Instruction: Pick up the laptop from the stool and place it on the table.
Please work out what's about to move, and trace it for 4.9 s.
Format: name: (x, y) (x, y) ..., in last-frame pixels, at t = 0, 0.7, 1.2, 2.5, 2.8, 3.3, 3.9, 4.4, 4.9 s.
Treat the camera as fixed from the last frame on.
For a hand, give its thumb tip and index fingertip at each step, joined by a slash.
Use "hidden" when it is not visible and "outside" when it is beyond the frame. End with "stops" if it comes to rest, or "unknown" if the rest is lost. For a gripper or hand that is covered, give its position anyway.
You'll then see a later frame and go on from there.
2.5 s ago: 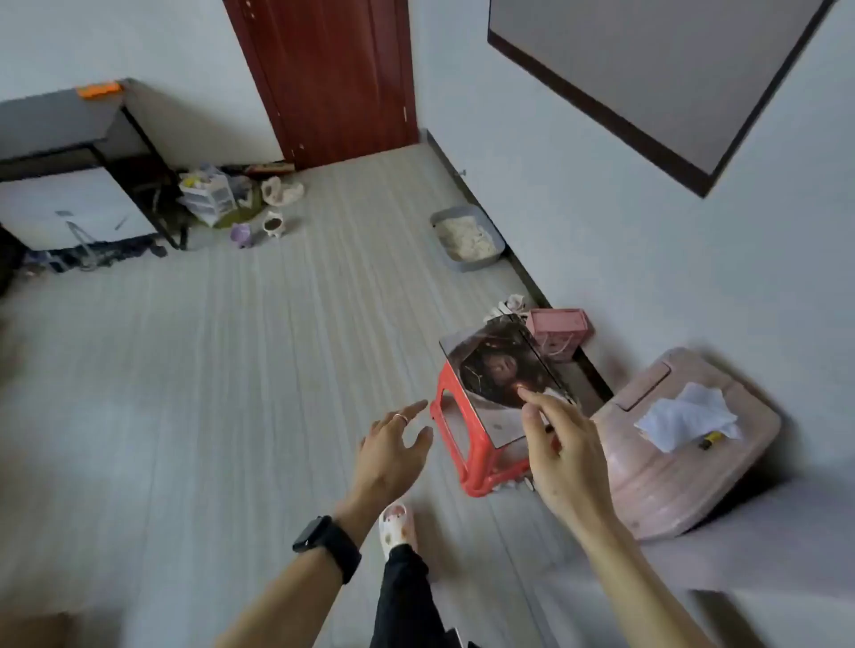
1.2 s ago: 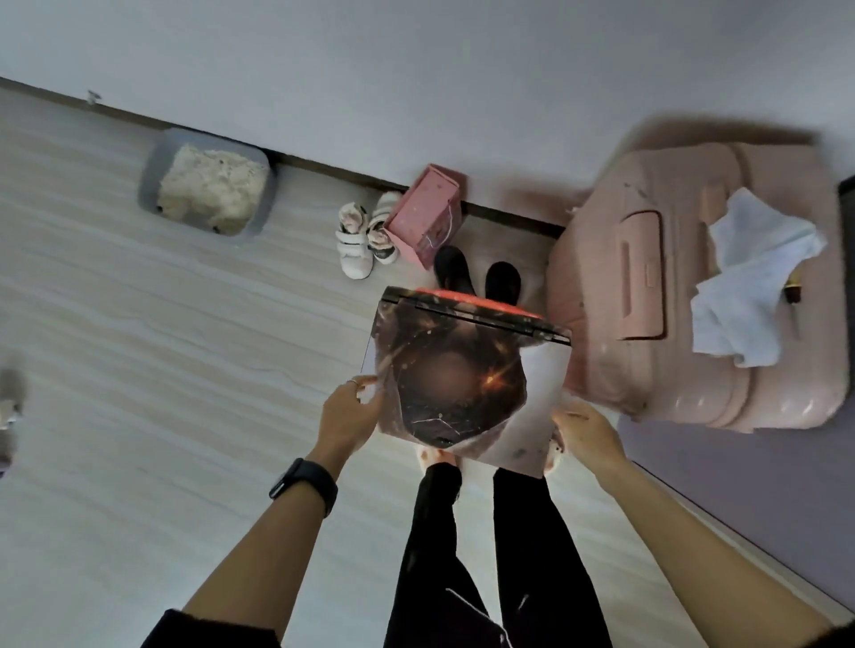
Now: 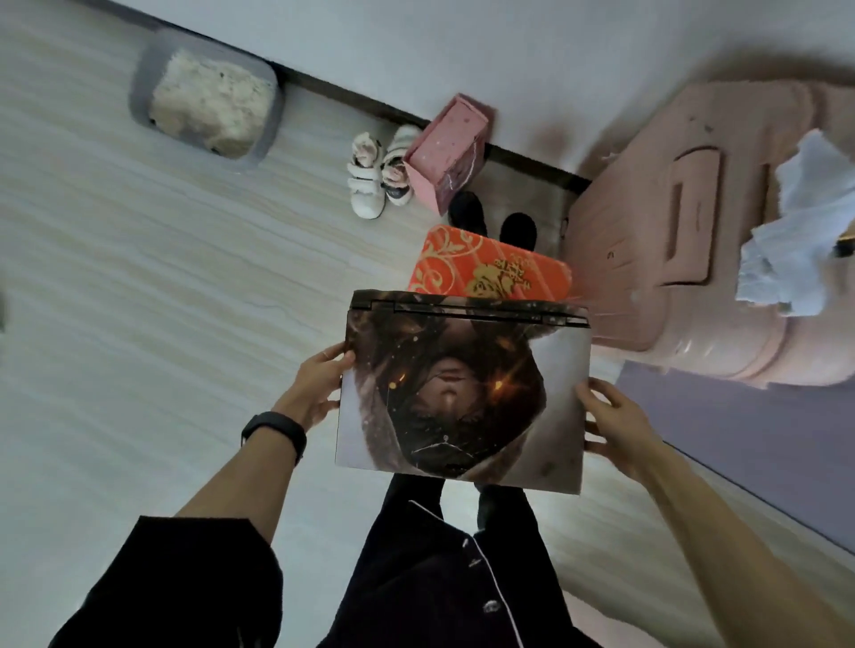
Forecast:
laptop with printed portrait lid: (462, 390) outside outside outside outside outside outside outside outside
left hand: (355, 354)/(357, 345) outside outside outside outside outside outside outside outside
right hand: (577, 381)/(572, 381) (59, 593)/(72, 594) outside outside outside outside outside outside outside

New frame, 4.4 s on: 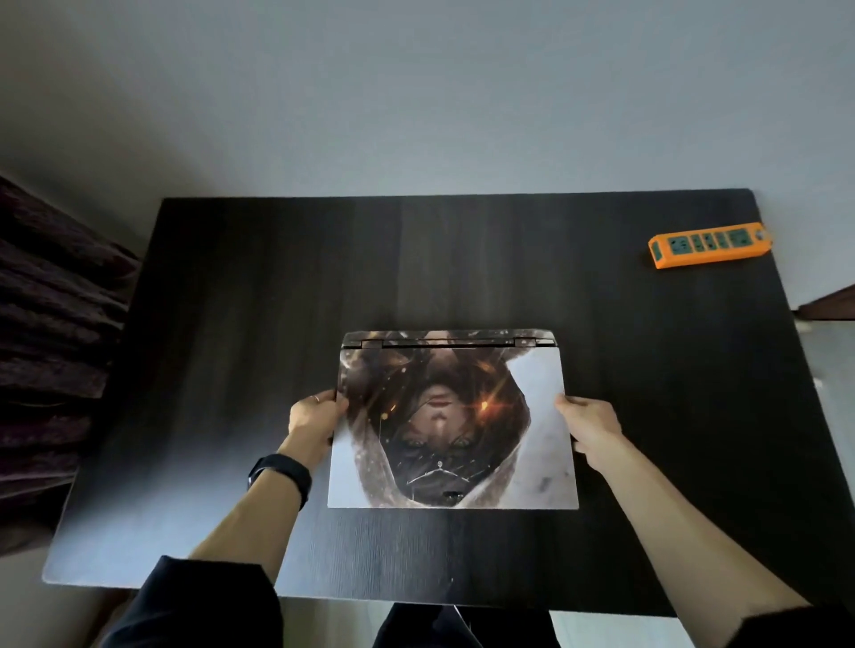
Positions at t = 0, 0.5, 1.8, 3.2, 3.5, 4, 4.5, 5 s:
laptop with printed portrait lid: (452, 418) (452, 417) (458, 366) (455, 336) (454, 335) (452, 328) (437, 309) (437, 309)
left hand: (347, 404)/(347, 395) (346, 399)/(341, 391) (372, 443)/(364, 389) (363, 405)/(363, 352) (363, 406)/(364, 354) (365, 405)/(363, 353) (376, 511)/(373, 462) outside
right hand: (557, 396)/(563, 399) (556, 393)/(562, 398) (515, 454)/(555, 389) (508, 415)/(545, 350) (508, 414)/(544, 350) (512, 411)/(547, 348) (515, 500)/(543, 437) outside

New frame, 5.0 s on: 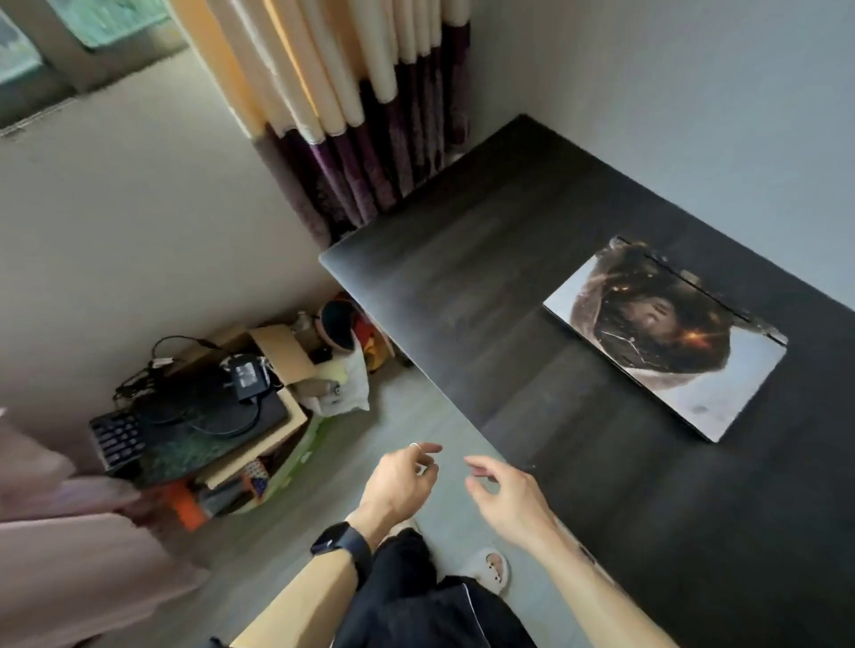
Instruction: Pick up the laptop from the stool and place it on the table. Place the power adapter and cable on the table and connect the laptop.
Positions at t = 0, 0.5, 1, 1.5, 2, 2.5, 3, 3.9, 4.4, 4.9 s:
black power adapter with cable: (247, 375) (247, 375) (247, 375) (247, 375) (238, 382) (191, 377) (167, 303) (689, 358) (790, 373) (821, 344)
left hand: (433, 466)/(441, 452) (157, 530)/(169, 514) (78, 500)/(93, 488) (113, 422)/(121, 416) (144, 384)/(130, 369) (95, 356)/(99, 352) outside (537, 164)/(549, 157) (675, 185)/(675, 182) (683, 219)/(685, 219)
right hand: (469, 478)/(465, 459) (232, 508)/(225, 505) (165, 480)/(169, 477) (196, 396)/(213, 395) (236, 413)/(253, 414) (184, 397)/(200, 400) (165, 345)/(164, 348) (730, 447)/(698, 434) outside/(840, 444) outside/(851, 377)

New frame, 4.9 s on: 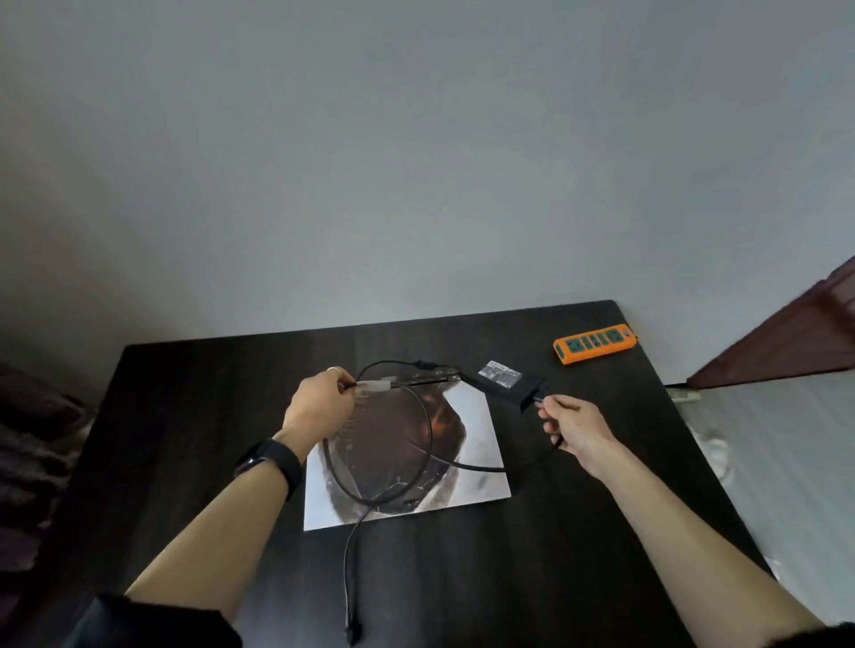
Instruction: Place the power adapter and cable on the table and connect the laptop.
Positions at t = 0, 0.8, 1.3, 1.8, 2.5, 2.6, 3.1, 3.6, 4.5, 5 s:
black power adapter with cable: (505, 382) (455, 330) (449, 323) (445, 321) (430, 329) (430, 330) (440, 328) (456, 327) (479, 321) (459, 323)
left hand: (355, 390)/(356, 385) (382, 381)/(376, 381) (399, 398)/(388, 402) (371, 462)/(365, 458) (320, 490)/(331, 495) (314, 475)/(329, 477) (488, 521)/(491, 534) (414, 505)/(397, 498) (482, 405)/(491, 404) (445, 451)/(424, 430)
right hand: (546, 404)/(536, 406) (492, 337)/(487, 336) (477, 373)/(483, 372) (450, 437)/(447, 438) (448, 549)/(462, 560) (463, 537)/(472, 554) (640, 495)/(638, 515) (672, 566)/(650, 521) (518, 506)/(509, 506) (524, 458)/(524, 469)

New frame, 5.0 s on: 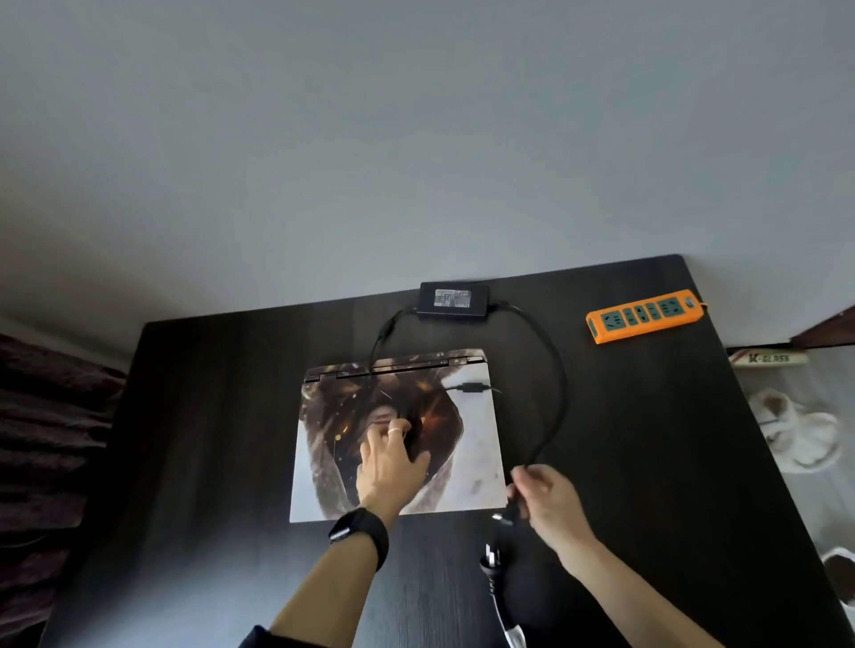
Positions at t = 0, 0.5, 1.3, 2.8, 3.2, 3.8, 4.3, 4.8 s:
laptop with printed portrait lid: (397, 433) (397, 433) (397, 433) (397, 450) (391, 452) (382, 456) (389, 454) (404, 471)
black power adapter with cable: (453, 299) (436, 294) (427, 299) (436, 295) (417, 301) (402, 307) (412, 302) (425, 297)
left hand: (426, 454)/(407, 426) (347, 358)/(357, 336) (339, 357)/(324, 343) (421, 385)/(407, 369) (417, 404)/(405, 378) (409, 402)/(395, 379) (416, 399)/(404, 379) (420, 404)/(411, 394)
right hand: (515, 472)/(515, 483) (468, 384)/(483, 361) (470, 370)/(462, 347) (448, 317)/(446, 303) (420, 355)/(418, 354) (407, 365)/(408, 367) (416, 385)/(405, 360) (415, 385)/(446, 388)

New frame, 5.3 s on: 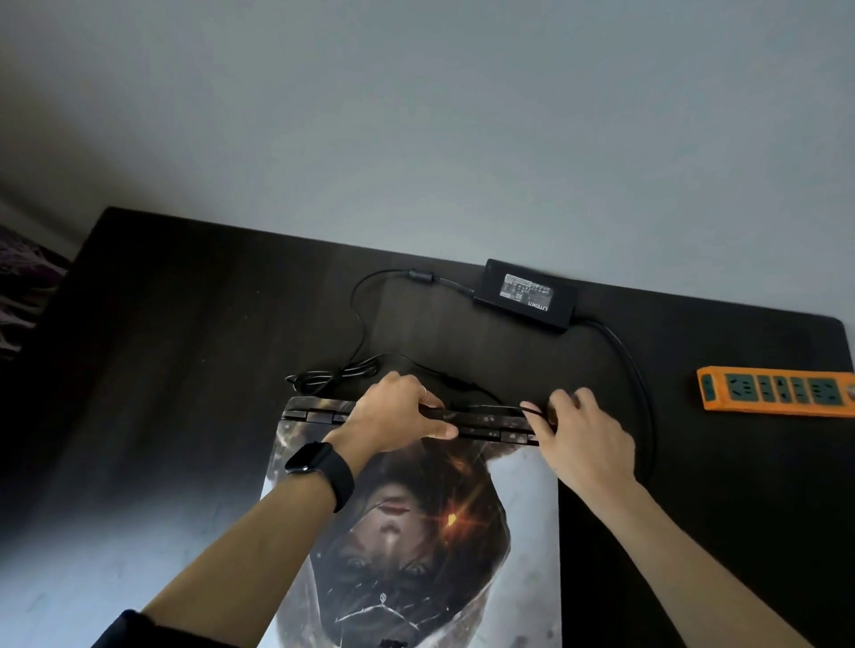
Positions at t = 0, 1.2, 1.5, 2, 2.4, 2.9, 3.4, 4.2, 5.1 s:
laptop with printed portrait lid: (417, 525) (390, 453) stops
black power adapter with cable: (526, 294) (522, 296) (522, 292) (518, 294) (527, 304) (564, 344) (552, 345) (561, 334) (590, 302)
left hand: (456, 429)/(438, 404) (373, 381)/(333, 349) (409, 403)/(393, 356) (424, 411)/(400, 363) (439, 524)/(417, 465) outside outside (814, 573)/(775, 549) (768, 385)/(746, 377)
right hand: (530, 404)/(557, 414) (493, 429)/(534, 402) (525, 351)/(529, 367) (534, 372)/(545, 376) outside/(544, 627) outside outside outside/(745, 638) (792, 426)/(820, 391)

